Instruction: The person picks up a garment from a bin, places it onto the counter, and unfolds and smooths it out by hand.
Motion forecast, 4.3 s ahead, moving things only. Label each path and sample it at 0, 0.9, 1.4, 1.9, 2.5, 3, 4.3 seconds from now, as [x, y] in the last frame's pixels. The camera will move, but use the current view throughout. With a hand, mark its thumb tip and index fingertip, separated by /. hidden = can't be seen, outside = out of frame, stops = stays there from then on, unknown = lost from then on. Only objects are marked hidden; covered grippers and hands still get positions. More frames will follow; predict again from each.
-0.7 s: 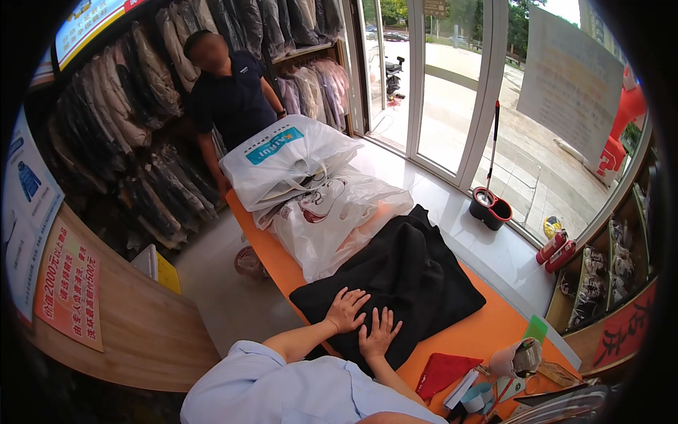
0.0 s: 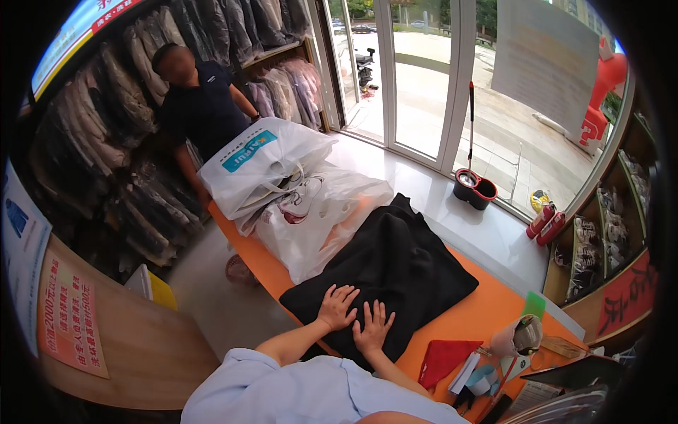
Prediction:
black garment: [386, 275] [386, 275] [386, 275] [386, 275] [384, 282] [373, 285] [379, 285]
right hand: [356, 323]/[366, 305] [356, 323]/[367, 305] [356, 324]/[367, 305] [356, 323]/[367, 304] [392, 299]/[419, 295] [346, 324]/[350, 312] [397, 301]/[406, 302]

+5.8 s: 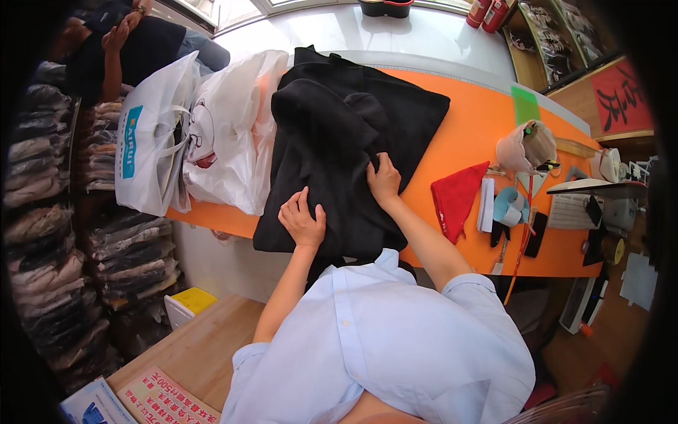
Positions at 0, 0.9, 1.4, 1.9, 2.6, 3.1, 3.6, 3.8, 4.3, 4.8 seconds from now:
black garment: [341, 148] [331, 152] [336, 152] [337, 152] [336, 154] [336, 154] [339, 152] [337, 151] [332, 157] [319, 155]
right hand: [367, 161]/[378, 157] [368, 162]/[379, 157] [368, 161]/[379, 158] [369, 162]/[380, 159] [369, 162]/[379, 159] [369, 162]/[379, 159] [370, 163]/[380, 160] [369, 163]/[382, 155] [370, 154]/[368, 152] [340, 167]/[334, 165]

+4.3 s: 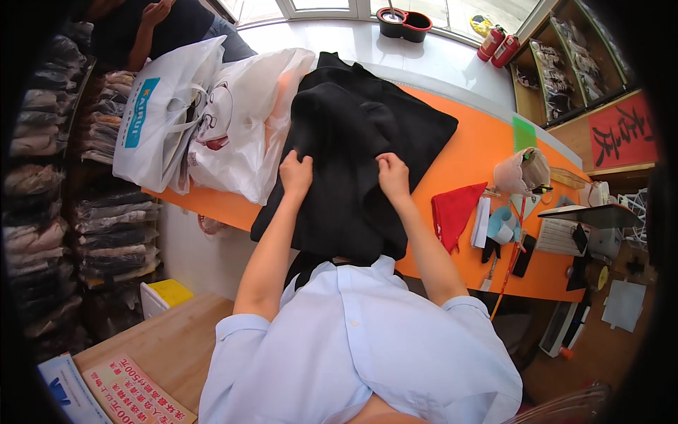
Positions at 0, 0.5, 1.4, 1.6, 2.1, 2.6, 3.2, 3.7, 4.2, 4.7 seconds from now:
left hand: [306, 156]/[300, 153] [310, 162]/[298, 144] [340, 190]/[336, 168] [340, 190]/[336, 168] [340, 191]/[337, 168] [340, 191]/[336, 168] [340, 190]/[337, 169] [340, 191]/[336, 168] [341, 189]/[335, 167] [309, 194]/[291, 173]
right hand: [381, 160]/[379, 158] [358, 165]/[351, 163] [350, 193]/[352, 188] [349, 194]/[351, 189] [349, 195]/[351, 188] [349, 194]/[351, 188] [349, 194]/[351, 188] [349, 194]/[351, 189] [350, 193]/[351, 187] [318, 200]/[326, 164]

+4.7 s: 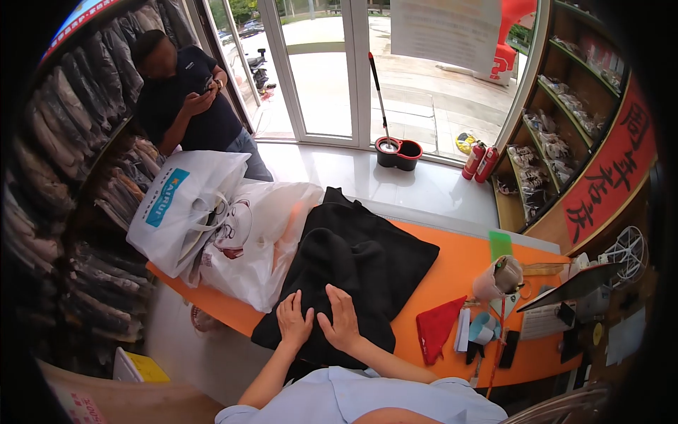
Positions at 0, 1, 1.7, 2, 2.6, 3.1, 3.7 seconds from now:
left hand: [311, 310]/[298, 292] [303, 315]/[286, 303] unknown
right hand: [321, 314]/[330, 288] [315, 322]/[316, 303] [314, 333]/[313, 316] stops

